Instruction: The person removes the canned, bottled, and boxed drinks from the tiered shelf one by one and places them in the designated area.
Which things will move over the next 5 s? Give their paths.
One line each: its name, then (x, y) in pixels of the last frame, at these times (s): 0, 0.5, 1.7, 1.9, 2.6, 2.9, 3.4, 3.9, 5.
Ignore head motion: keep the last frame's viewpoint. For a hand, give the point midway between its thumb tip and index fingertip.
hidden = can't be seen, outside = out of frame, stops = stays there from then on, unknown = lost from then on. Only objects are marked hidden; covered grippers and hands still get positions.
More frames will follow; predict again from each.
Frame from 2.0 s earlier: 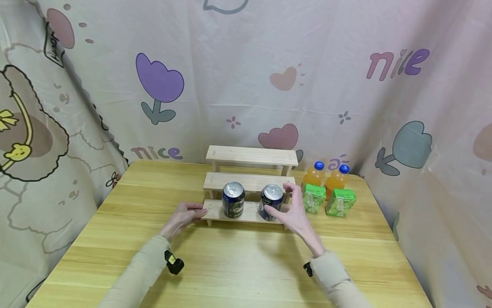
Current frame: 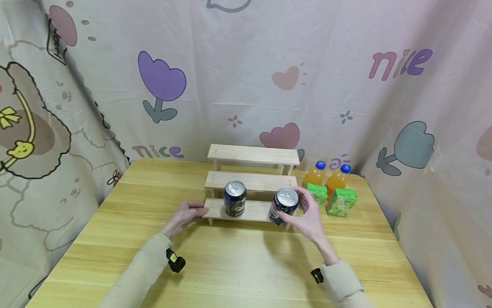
dark blue soda can: (284, 206) (305, 213) (350, 220) stops
right hand: (281, 203) (306, 211) (351, 218) (350, 218) (351, 218) (351, 218) (355, 212) (340, 196) (240, 195)

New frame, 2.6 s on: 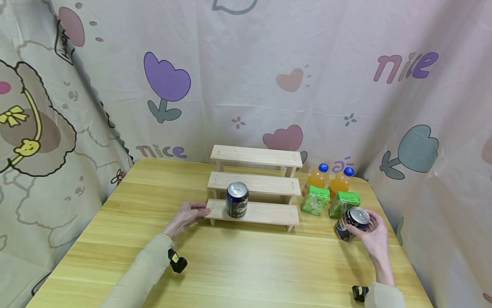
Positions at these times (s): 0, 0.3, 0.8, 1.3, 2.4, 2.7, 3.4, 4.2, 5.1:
dark blue soda can: (238, 199) (238, 199) (238, 199) (238, 199) (238, 199) (236, 199) (236, 198) (258, 200) (314, 211)
right hand: (353, 221) (354, 221) (358, 215) (343, 199) (242, 196) (234, 196) (230, 194) (253, 194) (314, 207)

